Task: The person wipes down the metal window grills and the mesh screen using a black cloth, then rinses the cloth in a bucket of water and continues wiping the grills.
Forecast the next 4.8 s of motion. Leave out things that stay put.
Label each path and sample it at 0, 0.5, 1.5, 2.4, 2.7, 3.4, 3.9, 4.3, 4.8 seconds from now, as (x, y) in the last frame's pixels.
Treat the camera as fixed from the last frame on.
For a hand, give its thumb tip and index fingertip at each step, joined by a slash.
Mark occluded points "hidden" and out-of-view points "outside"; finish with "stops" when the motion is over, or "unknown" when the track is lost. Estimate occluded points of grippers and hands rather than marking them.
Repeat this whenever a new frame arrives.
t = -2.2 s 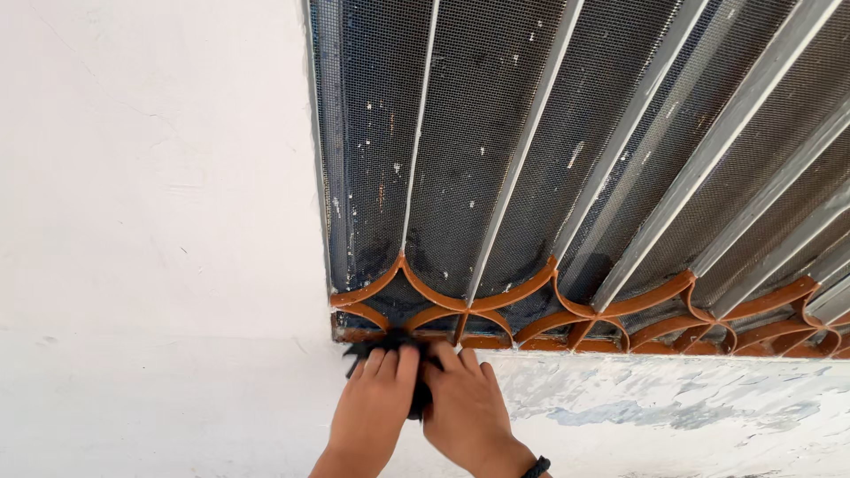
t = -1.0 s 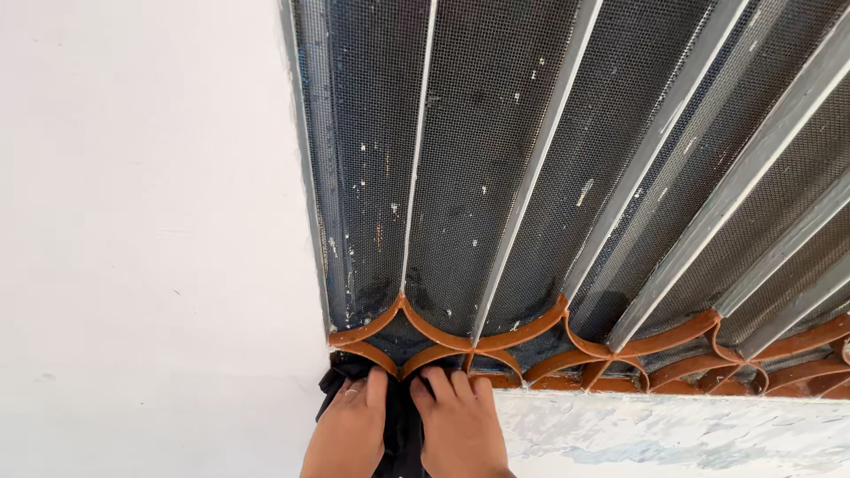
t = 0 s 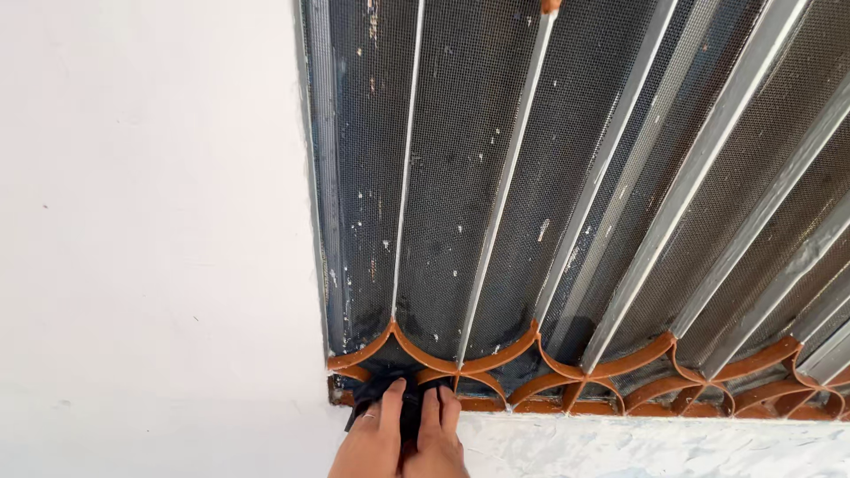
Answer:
black cloth: (402, 404) (403, 356) (404, 109) (431, 250) (520, 214) (472, 240) (443, 317) (577, 224) (630, 76)
left hand: (403, 430)/(396, 375) (384, 346)/(367, 277) (387, 138)/(387, 63) (440, 299)/(430, 227) (521, 101)/(495, 14) (462, 274)/(465, 215) (448, 353)/(442, 298) (588, 257)/(553, 168) (637, 96)/(607, 23)
right hand: (410, 438)/(435, 387) (436, 426)/(457, 414) (359, 170)/(394, 113) (450, 290)/(488, 217) (495, 110)/outside (453, 261)/(506, 209) (456, 341)/(485, 289) (569, 236)/(615, 164) (597, 77)/outside

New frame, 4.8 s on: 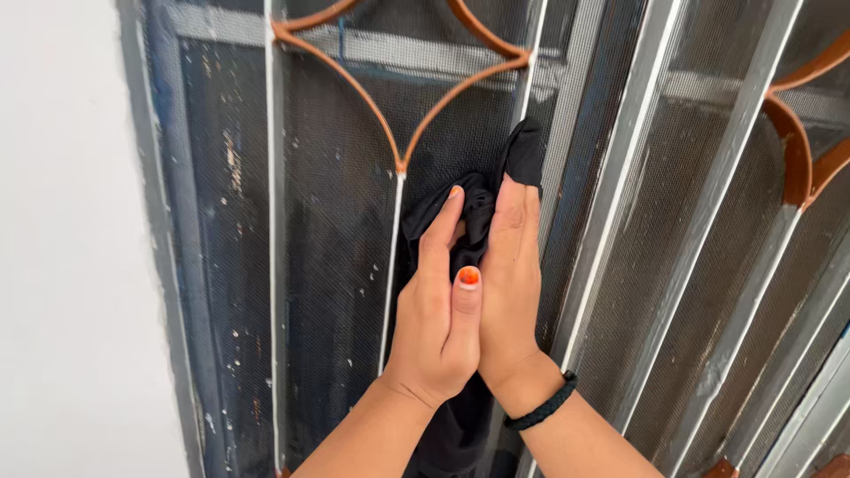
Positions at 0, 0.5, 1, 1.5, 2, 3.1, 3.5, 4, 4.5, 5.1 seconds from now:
black cloth: (471, 246) (450, 384) (444, 400) (488, 277) (492, 190) (396, 131) (396, 175) (388, 76) (390, 123) (258, 160)
left hand: (468, 273)/(449, 198) (451, 430)/(441, 364) (437, 455)/(428, 386) (498, 236)/(488, 149) (495, 192)/(487, 112) outside (338, 59)/outside outside (356, 17)/outside (102, 9)/outside
right hand: (449, 242)/(509, 167) (444, 406)/(470, 353) (464, 452)/(479, 392) (494, 233)/(531, 153) (493, 186)/(540, 69) (433, 11)/outside (464, 47)/outside outside (445, 18)/outside (361, 92)/(326, 38)

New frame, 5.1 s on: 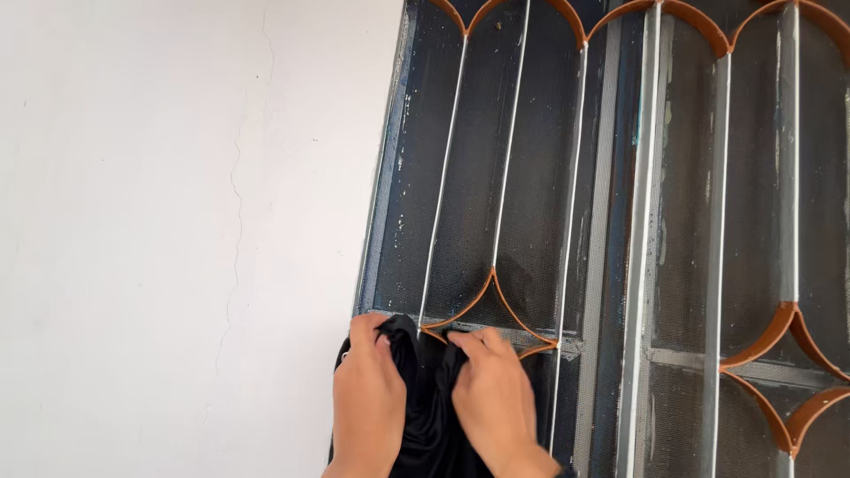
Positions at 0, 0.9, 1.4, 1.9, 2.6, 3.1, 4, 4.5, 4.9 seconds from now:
black cloth: (425, 398) (481, 441) (479, 418) (468, 444) (472, 337) (483, 377) outside outside (446, 368)
left hand: (381, 340)/(379, 325) (481, 394)/(485, 361) (483, 410)/(476, 356) (440, 464)/(458, 432) (466, 352)/(460, 299) (476, 392)/(475, 354) outside outside (429, 376)/(401, 307)
right hand: (472, 362)/(456, 336) (505, 413)/(493, 368) (498, 375)/(497, 355) (500, 415)/(482, 399) (486, 351)/(491, 316) (489, 384)/(487, 349) outside outside (451, 363)/(473, 316)

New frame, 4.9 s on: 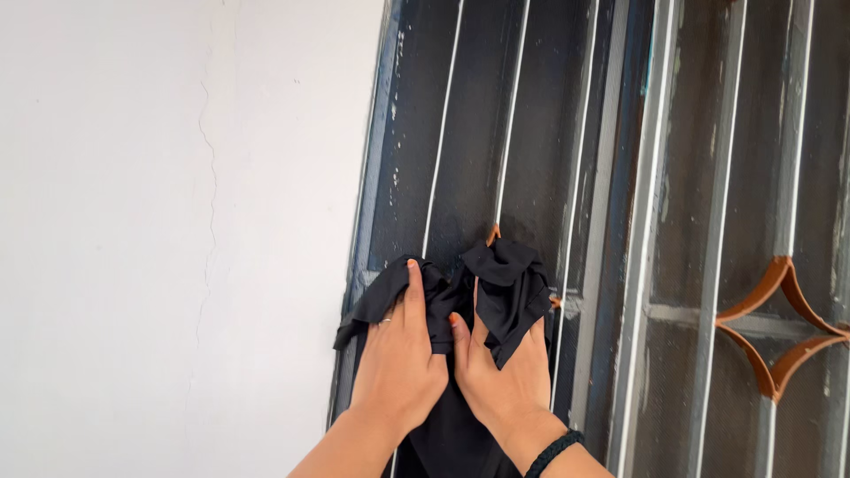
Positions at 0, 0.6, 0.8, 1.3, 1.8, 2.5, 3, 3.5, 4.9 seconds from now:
black cloth: (452, 325) (466, 168) (471, 143) (470, 164) (466, 159) (483, 66) (486, 45) (476, 117) (486, 347)
left hand: (433, 334)/(403, 264) (454, 164)/(437, 99) (455, 124)/(445, 64) (456, 156)/(444, 99) (449, 175)/(441, 117) (467, 40)/outside (468, 18)/outside (458, 114)/(456, 44) (439, 307)/(458, 236)
right hand: (457, 320)/(480, 273) (465, 166)/(476, 121) (474, 125)/(482, 93) (476, 163)/(483, 123) (476, 176)/(475, 154) (490, 50)/(496, 16) (491, 23)/outside (478, 122)/(487, 94) (530, 336)/(526, 318)

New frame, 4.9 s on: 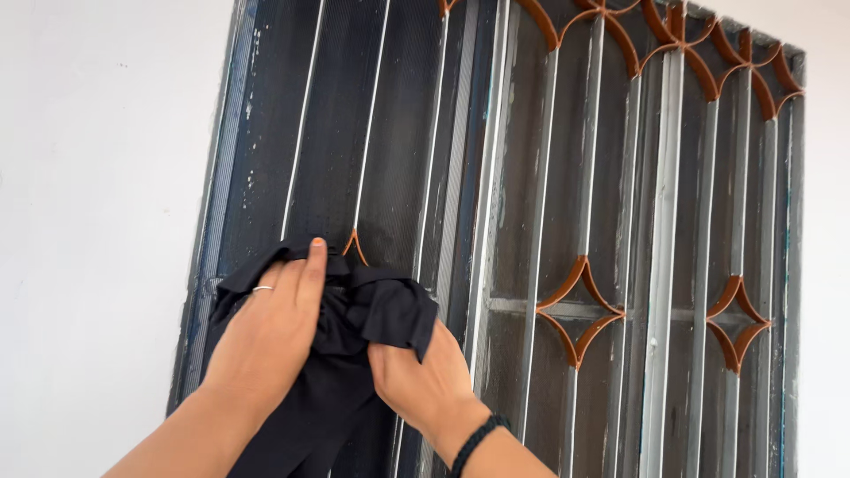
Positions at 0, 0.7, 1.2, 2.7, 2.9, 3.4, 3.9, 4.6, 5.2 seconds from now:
black cloth: (339, 345) (402, 296) (394, 243) (414, 106) (411, 133) (408, 175) (405, 209) (403, 275) (423, 234)
left hand: (294, 311)/(311, 240) (393, 265)/(395, 221) (395, 195)/(394, 143) (418, 42)/(418, 8) (414, 68)/(414, 33) (407, 130)/(402, 89) (400, 201)/(390, 160) (393, 278)/(388, 237) (412, 220)/(404, 172)
right hand: (379, 332)/(378, 316) (414, 292)/(412, 262) (391, 218)/(423, 162) (419, 57)/(447, 3) (415, 80)/(434, 31) (406, 143)/(428, 96) (400, 214)/(422, 164) (406, 299)/(423, 244) (438, 218)/(453, 174)

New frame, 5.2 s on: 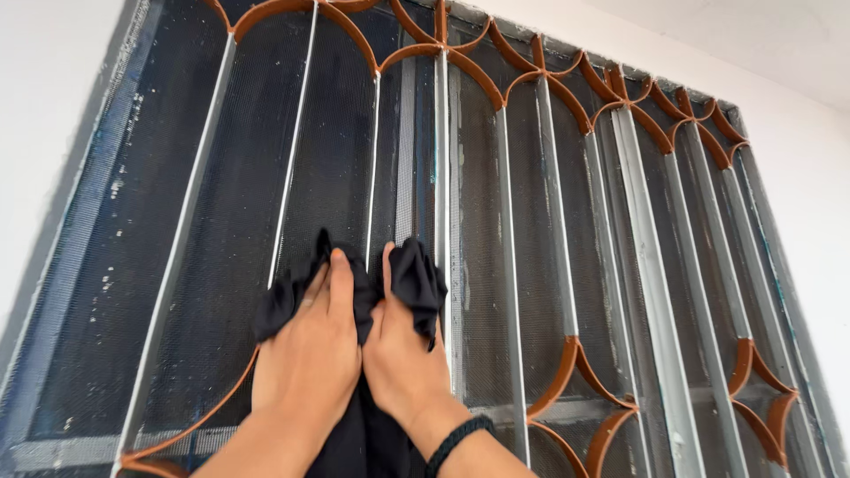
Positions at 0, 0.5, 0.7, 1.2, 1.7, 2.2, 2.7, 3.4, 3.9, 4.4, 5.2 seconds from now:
black cloth: (361, 332) (360, 298) (362, 267) (367, 205) (367, 218) (360, 287) (354, 388) (350, 457) outside outside outside
left hand: (343, 316)/(331, 253) (346, 239)/(333, 190) (347, 192)/(339, 147) (356, 124)/(349, 88) (354, 132)/(339, 92) (353, 207)/(325, 165) (344, 317)/(318, 267) (337, 443)/(318, 360) outside (226, 410)/(234, 325) outside/(222, 464)
right hand: (379, 308)/(396, 250) (371, 225)/(401, 175) (374, 181)/(398, 143) (375, 111)/(407, 66) (379, 124)/(399, 92) (371, 198)/(396, 155) (363, 309)/(394, 250) outside/(382, 388) outside/(364, 458) (273, 415)/(293, 291) outside/(245, 476)

